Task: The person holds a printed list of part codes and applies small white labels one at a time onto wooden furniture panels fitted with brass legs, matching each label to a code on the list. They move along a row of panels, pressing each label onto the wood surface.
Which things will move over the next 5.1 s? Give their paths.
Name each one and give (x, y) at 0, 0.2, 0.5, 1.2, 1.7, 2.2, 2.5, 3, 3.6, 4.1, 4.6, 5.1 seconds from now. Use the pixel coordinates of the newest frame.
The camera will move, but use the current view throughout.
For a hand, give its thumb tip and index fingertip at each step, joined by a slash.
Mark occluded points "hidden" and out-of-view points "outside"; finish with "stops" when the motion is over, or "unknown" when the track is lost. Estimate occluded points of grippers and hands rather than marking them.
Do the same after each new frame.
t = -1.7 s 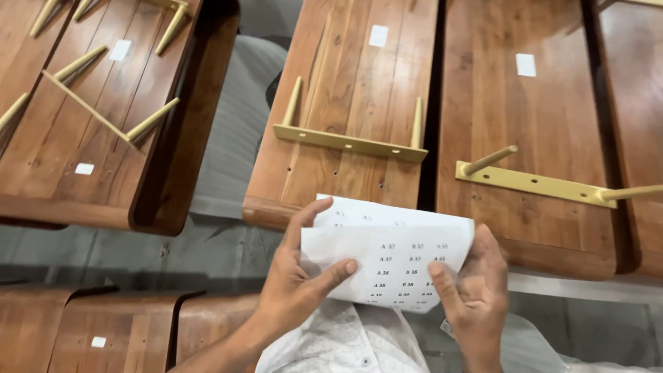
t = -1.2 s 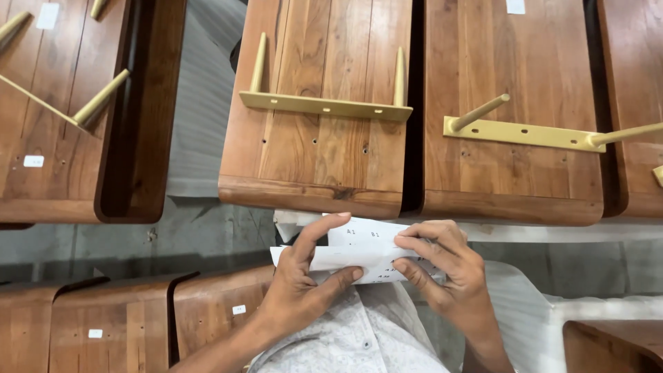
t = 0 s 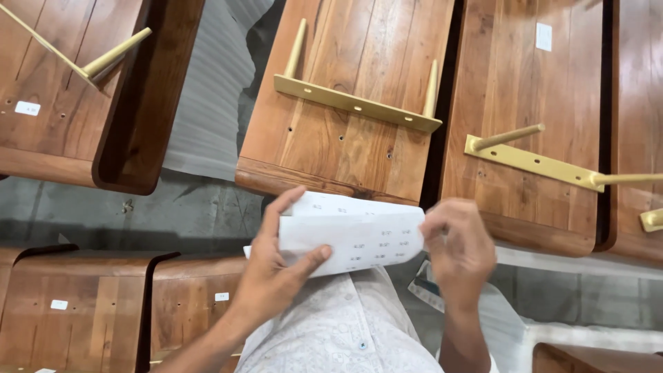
white sheet of printed code labels: (350, 234) (309, 225) (280, 218) (276, 208) (278, 211) (279, 212) (278, 212) (281, 215) (284, 215) (280, 214) (286, 218) (268, 200)
brass two-leg bracket: (357, 105) (357, 105) (357, 105) (357, 117) (358, 117) (361, 114) (362, 112) (361, 108) (359, 108) (362, 108) (364, 102) (379, 122)
small white code label: hidden (391, 145) (370, 120) (369, 124) (371, 123) (374, 120) (374, 117) (375, 112) (376, 116) (378, 112) (377, 107) (397, 125)
left hand: (330, 251)/(306, 191) (289, 242)/(256, 185) (258, 237)/(219, 184) (251, 227)/(217, 176) (252, 230)/(217, 177) (254, 230)/(217, 178) (253, 233)/(216, 179) (255, 235)/(221, 182) (258, 235)/(225, 182) (252, 234)/(218, 182) (258, 236)/(225, 181) (230, 204)/(213, 152)
right hand: (412, 224)/(422, 222) (400, 150)/(407, 145) (376, 124)/(380, 122) (377, 127)/(383, 127) (380, 124)/(386, 126) (383, 120)/(393, 112) (379, 117)/(396, 115) (382, 114)/(388, 121) (360, 121)/(386, 119) (388, 116)/(387, 116) (385, 106)/(387, 112) (385, 131)/(405, 124)

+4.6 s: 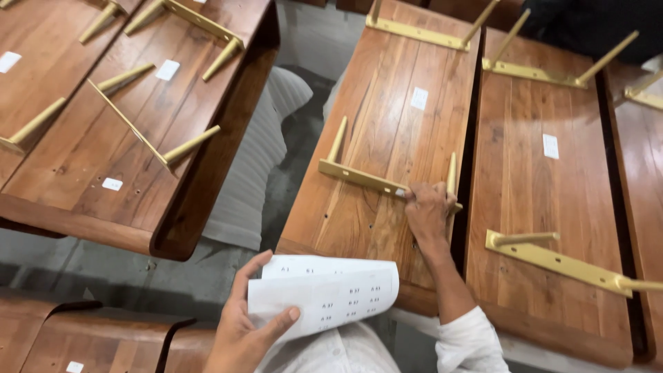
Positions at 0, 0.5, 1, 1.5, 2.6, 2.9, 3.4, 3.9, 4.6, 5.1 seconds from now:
white sheet of printed code labels: (323, 294) (304, 275) (277, 253) (267, 212) (255, 227) (260, 236) (256, 227) stops
brass two-leg bracket: (387, 186) (400, 205) (399, 213) (411, 201) stops
small white code label: (401, 193) (419, 210) (423, 212) (428, 214) stops
small white code label: hidden hidden hidden hidden (430, 241) (334, 230) (409, 267) (412, 266) (410, 272) (411, 261)
left hand: (297, 311)/(269, 254) (271, 276)/(257, 225) (243, 242)/(252, 200) (249, 217)/(243, 172) (232, 217)/(236, 179) (229, 230)/(237, 182) (225, 222)/(235, 175) (228, 221)/(236, 176) (230, 224)/(243, 176) (228, 221)/(243, 175)
right hand: (407, 192)/(409, 197) (406, 214)/(424, 209) (412, 224)/(422, 217) (297, 220)/(308, 200) (425, 251)/(425, 251) (341, 236)/(345, 236) (417, 273)/(423, 276) (420, 273)/(443, 275) (424, 273)/(426, 281) (422, 273)/(424, 282)

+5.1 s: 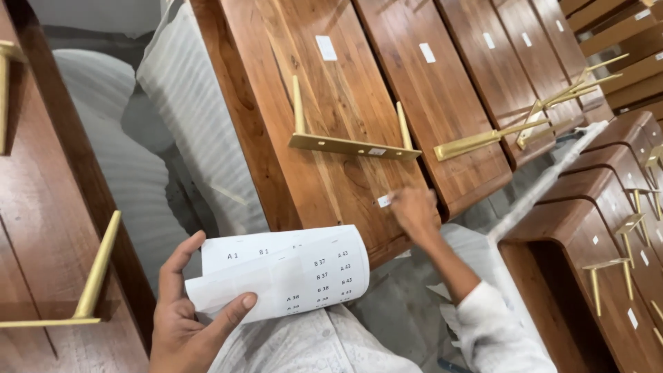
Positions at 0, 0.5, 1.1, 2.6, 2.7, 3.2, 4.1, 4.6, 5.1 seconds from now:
white sheet of printed code labels: (282, 274) (294, 273) (337, 282) (447, 230) (458, 233) (455, 235) (520, 194) (508, 196) (515, 207)
left hand: (248, 297)/(201, 234) (258, 300)/(216, 235) (303, 299)/(264, 231) (435, 245)/(387, 205) (445, 240)/(399, 198) (441, 246)/(399, 203) (517, 223)/(503, 198) (512, 221)/(505, 195) (509, 236)/(541, 223)
right hand: (387, 194)/(389, 199) (392, 196)/(394, 198) (406, 213)/(414, 221) (438, 172)/(443, 146) (464, 156)/(473, 137) (487, 168)/(496, 155) (527, 206)/(546, 170) (523, 188)/(518, 168) (532, 217)/(524, 193)

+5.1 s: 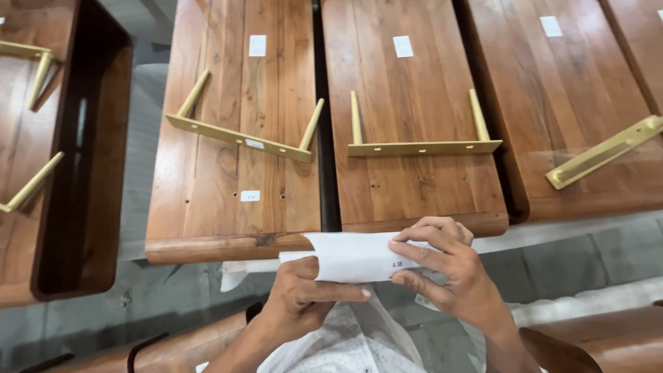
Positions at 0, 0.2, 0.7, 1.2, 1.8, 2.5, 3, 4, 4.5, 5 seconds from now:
white sheet of printed code labels: (357, 257) (351, 265) (362, 252) (361, 254) (349, 253) (361, 249) (359, 256) (355, 264) (374, 267) (383, 275)
brass two-leg bracket: (424, 148) (424, 148) (424, 148) (424, 148) (424, 148) (452, 145) (451, 150) (439, 143) (438, 138) (434, 139)
small white code label: hidden hidden hidden hidden (455, 161) (457, 152) (459, 155) (448, 149) (449, 142) (451, 139)
left hand: (340, 294)/(365, 289) (330, 308)/(363, 300) (337, 294)/(348, 277) (332, 284)/(338, 260) (326, 286)/(328, 259) (334, 287)/(333, 260) (329, 292)/(328, 265) (326, 272)/(319, 241) (339, 300)/(340, 278) (346, 311)/(349, 286)
right hand: (394, 283)/(393, 245) (395, 283)/(395, 254) (399, 245)/(403, 230) (425, 233)/(429, 227) (476, 162)/(482, 150) (460, 154)/(470, 141) (458, 151)/(469, 145) (450, 148)/(462, 145) (458, 147)/(462, 144) (443, 140)/(461, 147)

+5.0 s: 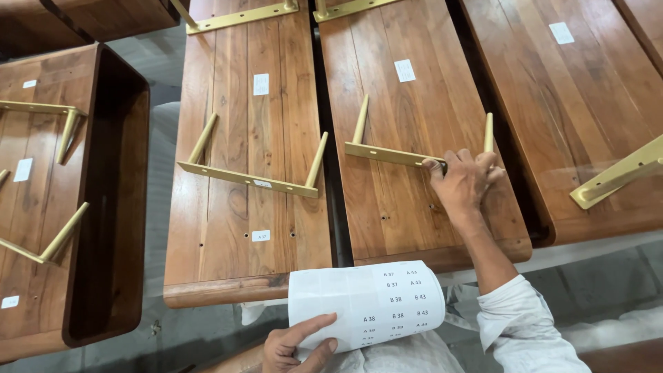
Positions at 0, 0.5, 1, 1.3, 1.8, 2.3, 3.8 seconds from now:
white sheet of printed code labels: (367, 306) (356, 284) (345, 282) (346, 295) (359, 283) (345, 284) (315, 280)
left hand: (330, 345)/(332, 319) (330, 322)/(326, 296) (336, 323)/(351, 305) (339, 325)/(359, 308) (346, 317)/(350, 290) (322, 319)/(320, 291) (283, 309)/(284, 286)
right hand: (428, 161)/(447, 167) (446, 178)/(446, 156) (381, 304)/(374, 275) (385, 314)/(379, 288) (385, 306)/(387, 294) (456, 205)/(462, 204) (460, 188)/(478, 202)

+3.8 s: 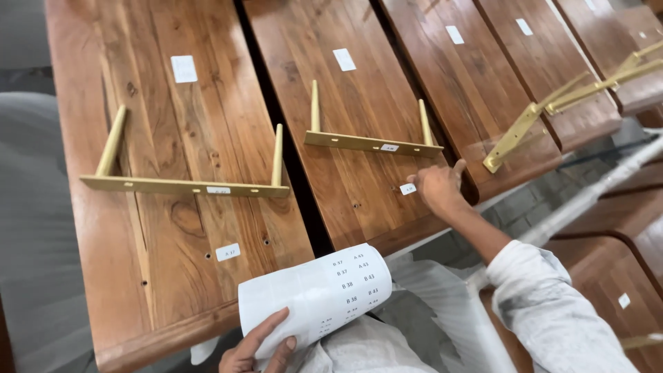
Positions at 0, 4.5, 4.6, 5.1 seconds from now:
white sheet of printed code labels: (316, 295) hidden (393, 227) (462, 174)
right hand: (411, 177)/(425, 187) (484, 153)/(488, 138) (460, 181)/(450, 170) (486, 178)/(485, 152)

